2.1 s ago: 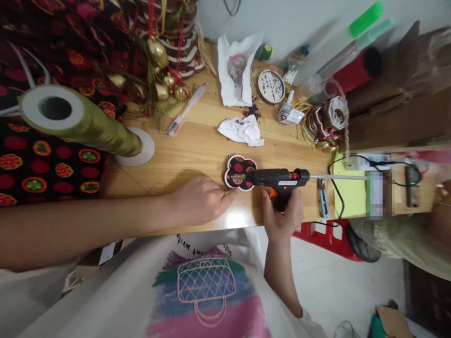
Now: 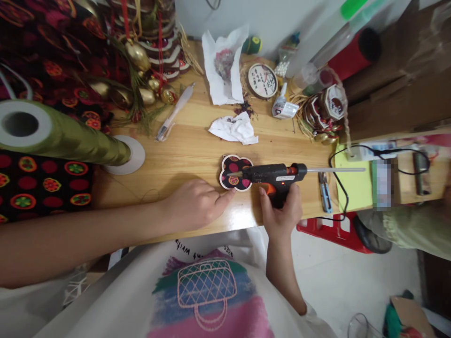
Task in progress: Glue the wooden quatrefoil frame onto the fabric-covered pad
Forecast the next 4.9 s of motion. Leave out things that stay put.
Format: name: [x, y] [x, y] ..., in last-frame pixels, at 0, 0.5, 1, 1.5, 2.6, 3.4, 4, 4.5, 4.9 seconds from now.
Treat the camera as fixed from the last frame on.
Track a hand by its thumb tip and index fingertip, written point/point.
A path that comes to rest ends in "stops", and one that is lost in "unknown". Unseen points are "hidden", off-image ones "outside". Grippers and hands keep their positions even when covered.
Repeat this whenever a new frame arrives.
left hand: [221, 198]/[233, 192] [220, 198]/[233, 192] [220, 199]/[233, 191] [221, 199]/[234, 191] [221, 198]/[234, 190] [221, 199]/[234, 191] [223, 199]/[235, 190] [240, 229]/[248, 226] [259, 233]/[243, 232]

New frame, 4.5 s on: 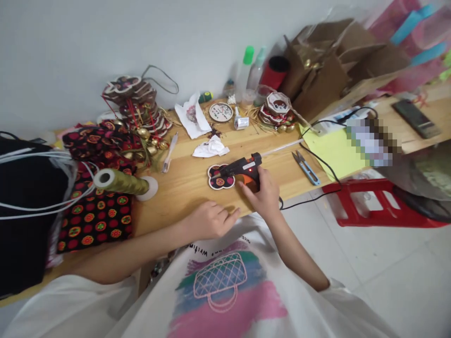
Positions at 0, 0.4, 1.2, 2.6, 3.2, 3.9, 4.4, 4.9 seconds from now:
left hand: [232, 215]/[238, 212] [252, 216]/[241, 220] stops

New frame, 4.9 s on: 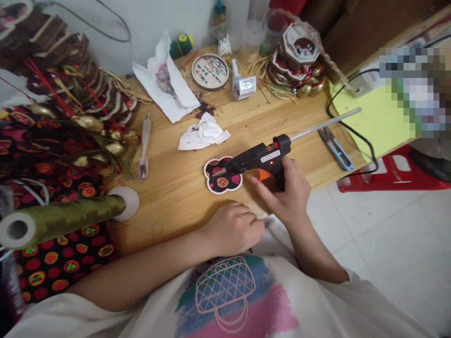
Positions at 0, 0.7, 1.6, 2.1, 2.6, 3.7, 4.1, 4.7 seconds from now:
black and orange hot glue gun: [264, 158] [246, 162] [243, 162] [241, 162] [241, 163] [244, 157] [242, 154] [242, 153]
left hand: [266, 227]/[253, 231] [263, 227]/[253, 231] [264, 226]/[253, 231] [263, 226]/[252, 231] [276, 262]/[268, 257] [203, 200]/[195, 187] [200, 200]/[195, 186] [201, 196]/[201, 184]
right hand: [250, 178]/[270, 158] [237, 180]/[253, 160] [235, 179]/[250, 158] [236, 180]/[250, 158] [237, 181]/[252, 157] [237, 183]/[257, 148] [235, 179]/[254, 148] [235, 179]/[255, 148]

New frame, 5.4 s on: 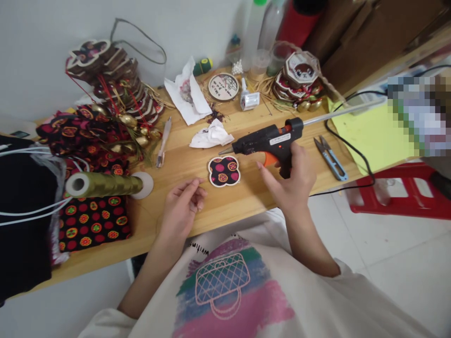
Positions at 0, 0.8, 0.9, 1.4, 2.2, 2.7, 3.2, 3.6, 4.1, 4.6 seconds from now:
black and orange hot glue gun: [273, 141] [263, 142] [262, 142] [262, 144] [281, 150] [280, 150] [275, 148] [268, 147] stops
left hand: [205, 183]/[203, 182] [218, 174]/[215, 166] [215, 170]/[211, 169] [192, 177]/[189, 178] [192, 184]/[195, 185] [176, 188]/[174, 179] [172, 171]/[175, 165] [213, 171]/[214, 157] [209, 170]/[204, 165] [196, 164]/[198, 165]
right hand: [258, 164]/[281, 140] [246, 168]/[270, 140] [246, 169]/[269, 139] [248, 168]/[269, 144] [265, 169]/[287, 152] [264, 169]/[286, 152] [259, 170]/[282, 151] [252, 169]/[274, 149] [252, 169]/[273, 151] [253, 170]/[275, 154]

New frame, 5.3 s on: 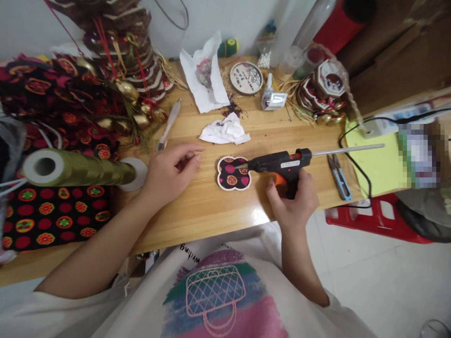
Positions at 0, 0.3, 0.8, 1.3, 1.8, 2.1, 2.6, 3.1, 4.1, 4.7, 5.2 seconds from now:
left hand: [199, 158]/[205, 152] [199, 162]/[205, 155] [204, 176]/[210, 182] [203, 174]/[211, 180] stops

